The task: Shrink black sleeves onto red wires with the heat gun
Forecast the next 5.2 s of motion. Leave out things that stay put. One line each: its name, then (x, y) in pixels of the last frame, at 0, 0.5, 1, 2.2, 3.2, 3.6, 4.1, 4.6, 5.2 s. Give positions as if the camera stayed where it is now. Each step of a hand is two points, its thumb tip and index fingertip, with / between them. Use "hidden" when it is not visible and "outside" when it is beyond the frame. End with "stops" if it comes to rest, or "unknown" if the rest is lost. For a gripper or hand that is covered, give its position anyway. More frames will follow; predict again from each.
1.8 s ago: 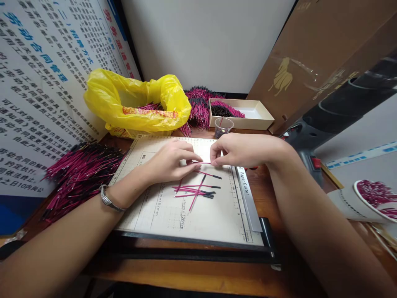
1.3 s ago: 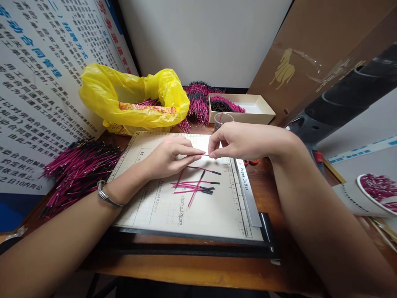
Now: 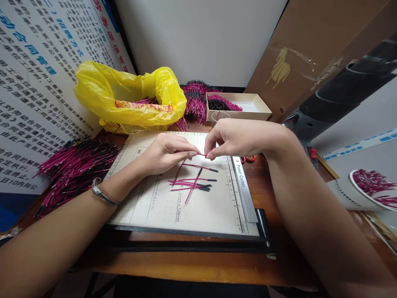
left hand: (198, 153)/(201, 159) (200, 156)/(204, 156) (199, 158)/(204, 161) (202, 163)/(200, 162) (199, 154)/(195, 157) (198, 153)/(196, 156) (195, 153)/(196, 158) (193, 151)/(195, 158) (197, 151)/(195, 156)
right hand: (208, 157)/(207, 159) (213, 157)/(213, 160) (216, 157)/(215, 159) (216, 157)/(217, 160) (213, 155)/(209, 153) (207, 153)/(203, 156) (202, 154)/(203, 157) (199, 152)/(204, 156) (204, 152)/(202, 155)

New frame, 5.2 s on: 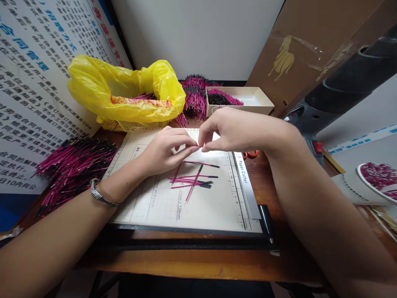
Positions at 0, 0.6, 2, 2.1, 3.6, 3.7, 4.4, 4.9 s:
red wire with black sleeve: (199, 147) (198, 146) (206, 142) (206, 142) (203, 162) stops
left hand: (196, 147)/(195, 152) (198, 147)/(194, 153) (194, 146)/(194, 150) (194, 146)/(194, 150) (193, 160)/(189, 162) stops
right hand: (204, 148)/(202, 151) (202, 148)/(203, 152) (222, 144)/(218, 146) (221, 145)/(218, 147) (216, 163)/(214, 163) (216, 162)/(213, 162) (214, 164)/(211, 164) (215, 162)/(213, 160)

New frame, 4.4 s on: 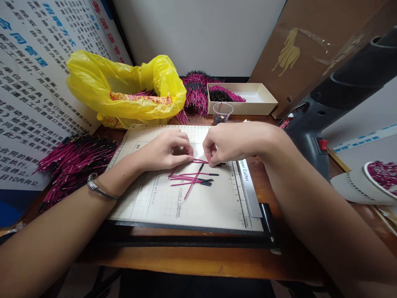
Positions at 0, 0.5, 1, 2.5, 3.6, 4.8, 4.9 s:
red wire with black sleeve: (201, 162) (201, 161) (203, 149) (205, 146) (203, 143) stops
left hand: (193, 157)/(191, 161) (193, 157)/(189, 161) (198, 153)/(198, 155) (199, 147)/(206, 149) (198, 144)/(196, 153) (200, 148)/(203, 150) (198, 146)/(203, 146)
right hand: (215, 162)/(212, 162) (216, 159)/(214, 158) (214, 151)/(213, 152) (209, 148)/(212, 149) (208, 145)/(212, 145) (212, 145)/(215, 146) (213, 144)/(217, 144)

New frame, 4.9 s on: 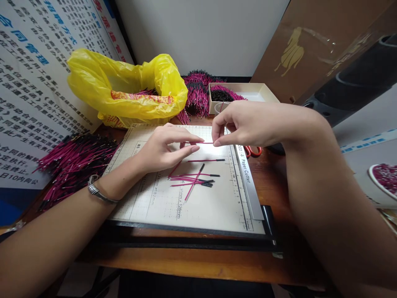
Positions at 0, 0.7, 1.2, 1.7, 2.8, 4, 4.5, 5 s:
red wire with black sleeve: (208, 143) (206, 144) (206, 145) (206, 144) (204, 158) stops
red wire with black sleeve: (176, 167) (176, 167) (176, 167) (176, 167) (176, 167) (191, 152) (205, 154) (203, 155)
left hand: (200, 147)/(204, 147) (191, 146)/(200, 147) (192, 146)/(198, 148) (194, 147)/(196, 149) (181, 154)/(180, 150) (190, 147)/(192, 150) (196, 154)/(194, 152) (195, 157)/(192, 156)
right hand: (215, 144)/(218, 145) (217, 145)/(218, 146) (219, 145)/(219, 147) (216, 144)/(217, 145) (219, 156)/(215, 156) (210, 151)/(207, 153) (219, 158)/(219, 155) (209, 167)/(202, 163)

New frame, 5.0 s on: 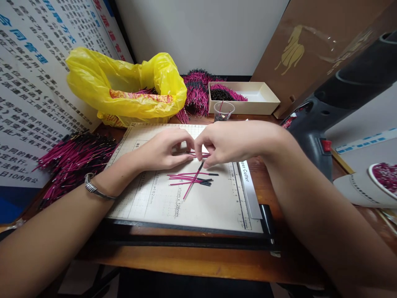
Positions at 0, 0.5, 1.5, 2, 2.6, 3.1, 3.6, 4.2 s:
red wire with black sleeve: (194, 180) (203, 152) hidden hidden hidden hidden hidden hidden
red wire with black sleeve: (201, 174) (201, 174) (203, 151) (193, 147) (185, 143) (186, 147) (184, 146) (202, 152)
left hand: (194, 156)/(191, 155) (195, 154)/(191, 155) (196, 156)/(195, 154) (196, 148)/(192, 155) (195, 146)/(188, 155) (193, 148)/(184, 157) (194, 149)/(182, 160) (199, 150)/(186, 160)
right hand: (207, 166)/(201, 162) (217, 159)/(219, 158) (220, 152)/(216, 154) (209, 145)/(206, 152) (205, 143)/(201, 150) (202, 148)/(197, 155) (202, 149)/(199, 156) (216, 152)/(213, 156)

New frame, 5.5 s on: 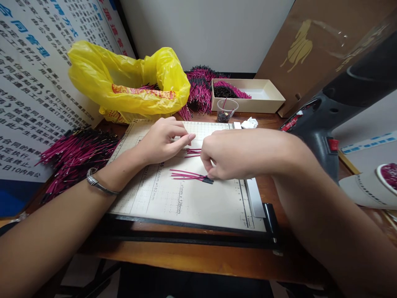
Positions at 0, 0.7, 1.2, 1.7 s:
small bunch of sleeved red wires: (193, 176) (199, 168) (202, 167) (202, 167)
left hand: (195, 137)/(186, 149) (197, 145)/(194, 149) (201, 150)/(196, 155) (236, 201)/(219, 162)
right hand: (220, 168)/(222, 171) (223, 164)/(224, 165) (223, 139)/(222, 141) (242, 216)/(245, 178)

